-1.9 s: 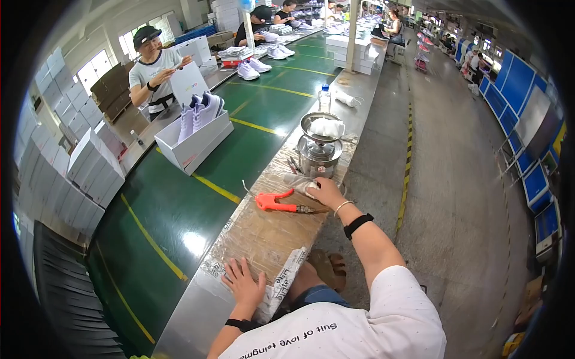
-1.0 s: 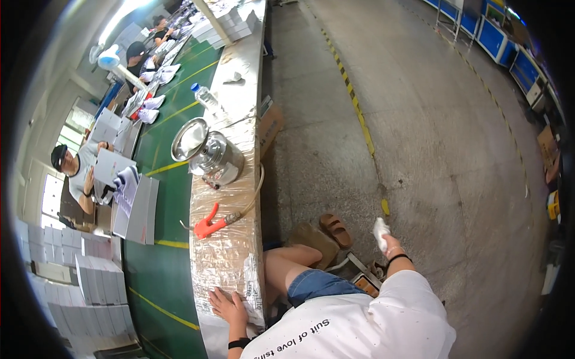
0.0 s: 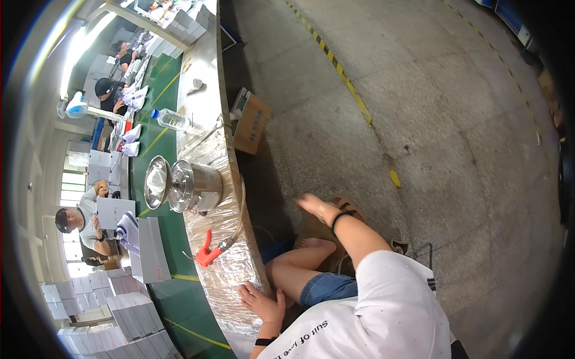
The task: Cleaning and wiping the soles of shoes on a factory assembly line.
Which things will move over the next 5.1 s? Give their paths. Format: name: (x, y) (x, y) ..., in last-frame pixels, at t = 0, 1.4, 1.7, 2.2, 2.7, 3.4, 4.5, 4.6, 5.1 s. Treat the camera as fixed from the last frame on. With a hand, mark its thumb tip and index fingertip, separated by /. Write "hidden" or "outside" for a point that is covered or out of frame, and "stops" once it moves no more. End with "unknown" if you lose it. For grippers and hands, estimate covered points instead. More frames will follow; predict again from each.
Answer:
rolled white cloth: (156, 181) (156, 181) (156, 181) (170, 169) (178, 160) (178, 157) (171, 166) (159, 179) (159, 179)
lavender sneaker: (131, 232) (131, 232) (131, 232) (131, 232) (131, 232) (131, 232) (159, 274) (159, 280) (159, 305)
open white shoebox: (148, 249) (148, 249) (148, 249) (148, 249) (148, 249) (155, 262) (173, 304) stops
left hand: (280, 293)/(246, 284) (277, 292)/(252, 280) (273, 295)/(251, 281) (274, 293)/(255, 280) (272, 289)/(257, 277) (166, 284)/(155, 285) (149, 272)/(135, 275) (150, 277)/(137, 280) (159, 320)/(147, 307)
right hand: (295, 202)/(296, 202) (303, 163)/(306, 158) (175, 185)/(164, 172) (169, 167)/(163, 162) (177, 157)/(172, 150) (181, 159)/(172, 151) (173, 163)/(162, 155) (160, 194)/(141, 187) (229, 248)/(211, 236)

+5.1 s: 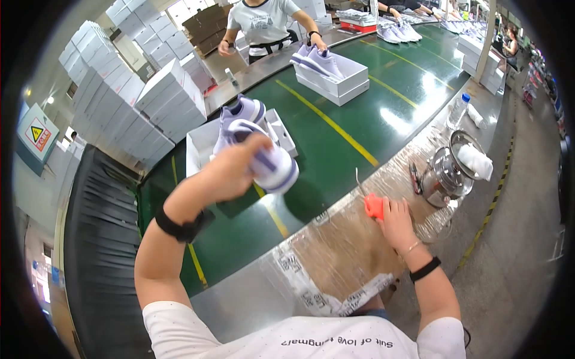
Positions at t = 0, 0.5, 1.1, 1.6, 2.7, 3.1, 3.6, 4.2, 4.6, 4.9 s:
lavender sneaker: (265, 160) (251, 250) (269, 273) (262, 263) (241, 263) (229, 246) (232, 266) (201, 270) (182, 271) (226, 274)
lavender sneaker: (235, 118) (235, 118) (218, 137) (243, 160) (274, 289) (263, 272) (203, 276) (191, 295) (212, 284) (197, 277)
orange air blow gun: (375, 207) (375, 207) (375, 207) (375, 207) (371, 230) (314, 296) (294, 337) (251, 322) (261, 327) (336, 248)
left hand: (249, 174)/(266, 148) (277, 296)/(290, 284) (304, 298)/(308, 291) (301, 298)/(304, 291) (247, 299)/(247, 284) (233, 292)/(233, 279) (204, 290)/(204, 280) (196, 308)/(191, 297) (204, 305)/(198, 296) (200, 309)/(202, 295)
right hand: (378, 222)/(385, 199) (354, 219)/(353, 197) (236, 120)/(228, 114) (285, 183)/(292, 174) (373, 243)/(373, 222) (317, 318)/(306, 303) (307, 340)/(287, 325) (263, 337)/(246, 320) (274, 335)/(254, 320) (337, 263)/(334, 240)

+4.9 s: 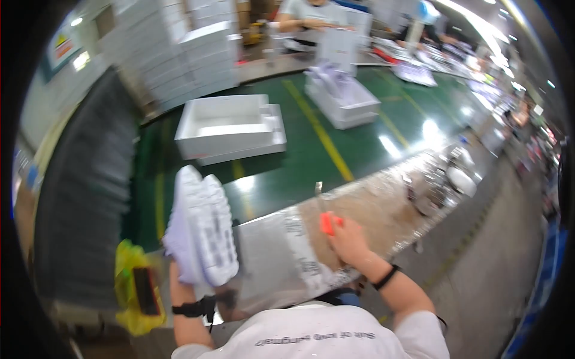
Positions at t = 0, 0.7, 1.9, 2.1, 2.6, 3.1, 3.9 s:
rolled white cloth: (461, 180) (459, 160) (269, 218) (292, 211) (289, 209) (263, 280) (281, 283)
lavender sneaker: (218, 229) (279, 252) (268, 264) (271, 258) (267, 249) (271, 240) (273, 244)
lavender sneaker: (187, 226) (238, 243) (231, 243) (233, 242) (227, 238) (232, 236) (237, 238)
left hand: (180, 262)/(185, 247) (251, 243)/(248, 225) (220, 241)/(230, 229) (221, 242)/(234, 232) (235, 249)/(248, 240) (229, 243)/(240, 234) (229, 240)/(241, 227)
right hand: (329, 238)/(331, 216) (460, 170)/(462, 154) (278, 233)/(268, 222) (296, 216)/(287, 205) (290, 221)/(287, 205) (279, 280)/(260, 273) (282, 289)/(274, 277)

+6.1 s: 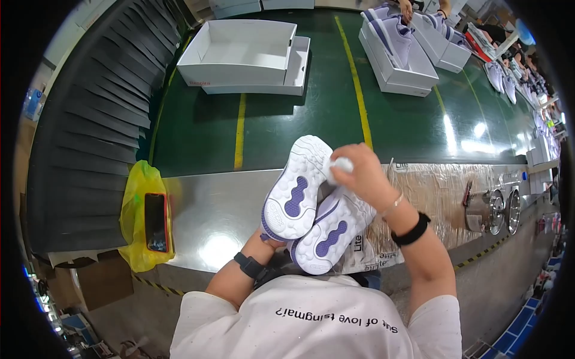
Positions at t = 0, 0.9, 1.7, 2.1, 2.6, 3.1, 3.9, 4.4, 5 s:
rolled white cloth: (338, 168) (378, 191) (388, 194) (414, 205) (414, 224) (409, 234) (347, 205) (348, 200) (353, 197)
lavender sneaker: hidden (208, 19) (232, 47) stops
lavender sneaker: hidden (233, 53) (222, 68) stops
dark thread snips: (467, 194) (467, 194) (467, 194) (467, 194) (467, 194) (467, 194) (467, 194) (457, 180) (357, 232)
right hand: (329, 178)/(328, 166) (384, 188)/(383, 182) (412, 192)/(405, 184) (436, 207)/(424, 195) (438, 243)/(435, 224) (427, 251)/(429, 233) (449, 186)/(451, 181) (454, 187)/(455, 184) (354, 219)/(337, 233)

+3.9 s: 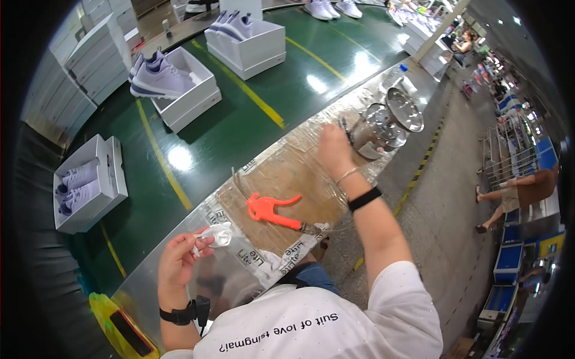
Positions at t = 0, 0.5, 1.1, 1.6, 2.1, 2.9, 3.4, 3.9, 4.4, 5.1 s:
rolled white cloth: (217, 236) (216, 231) (221, 225) (220, 226) (222, 225) (228, 217) (228, 217) (229, 211) (303, 146) (421, 103)
dark thread snips: (346, 131) (334, 127) (233, 256) (220, 254) (214, 248) (297, 182) (338, 132) (341, 139) stops
open white shoebox: (183, 92) (183, 92) (183, 92) (183, 92) (183, 92) (183, 92) (183, 92) (183, 92) (154, 107) (170, 122)
small white cloth scrap: hidden hidden hidden hidden (197, 258) (171, 230) (125, 210) hidden hidden hidden
left hand: (194, 238)/(199, 243) (188, 240)/(194, 245) (191, 243)/(197, 247) (191, 245)/(199, 245) (194, 245)/(198, 245) (176, 232)/(181, 230) (131, 208)/(128, 207) (141, 183)/(135, 180) (155, 138)/(151, 127) (174, 158)/(169, 151)
right hand: (325, 141)/(324, 135) (338, 135)/(338, 131) (232, 243)/(228, 262) (221, 242)/(229, 261) (215, 237)/(223, 256) (292, 184)/(295, 190) (334, 155)/(331, 143) (231, 232)/(213, 223) (312, 150)/(319, 139) (422, 111)/(426, 100)

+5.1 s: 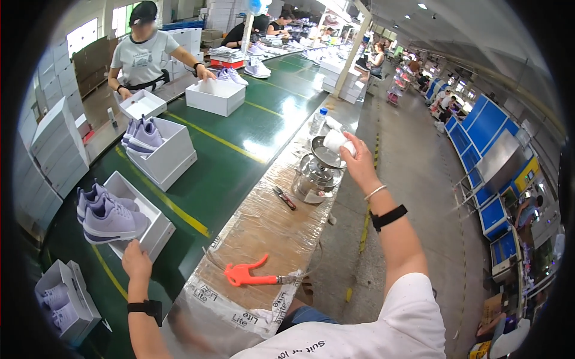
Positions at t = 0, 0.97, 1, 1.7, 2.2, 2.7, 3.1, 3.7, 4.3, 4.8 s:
rolled white cloth: (338, 143) (332, 154) (331, 157) (222, 254) (182, 304) (174, 290) (201, 281) (211, 312) (201, 268) (186, 285)
lavender sneaker: (115, 223) (105, 233) (106, 231) (195, 318) (197, 325) (194, 319) (192, 313) (193, 314) (198, 311) (195, 322)
open white shoebox: (135, 221) (125, 243) stops
left hand: (143, 253)/(138, 248) (100, 240)/(95, 212) (101, 239)/(95, 211) (171, 320)/(186, 320) (174, 330)/(190, 334) (172, 330)/(187, 333) (168, 329)/(183, 330) (169, 328)/(184, 330) (177, 322)/(192, 327) (179, 319)/(192, 324)
right hand: (340, 150)/(341, 138) (334, 161)/(330, 151) (335, 162)/(332, 151) (243, 262)/(231, 248) (200, 309)/(181, 300) (188, 299)/(173, 292) (205, 290)/(195, 276) (216, 315)/(206, 304) (200, 277)/(199, 265) (185, 289)/(180, 277)

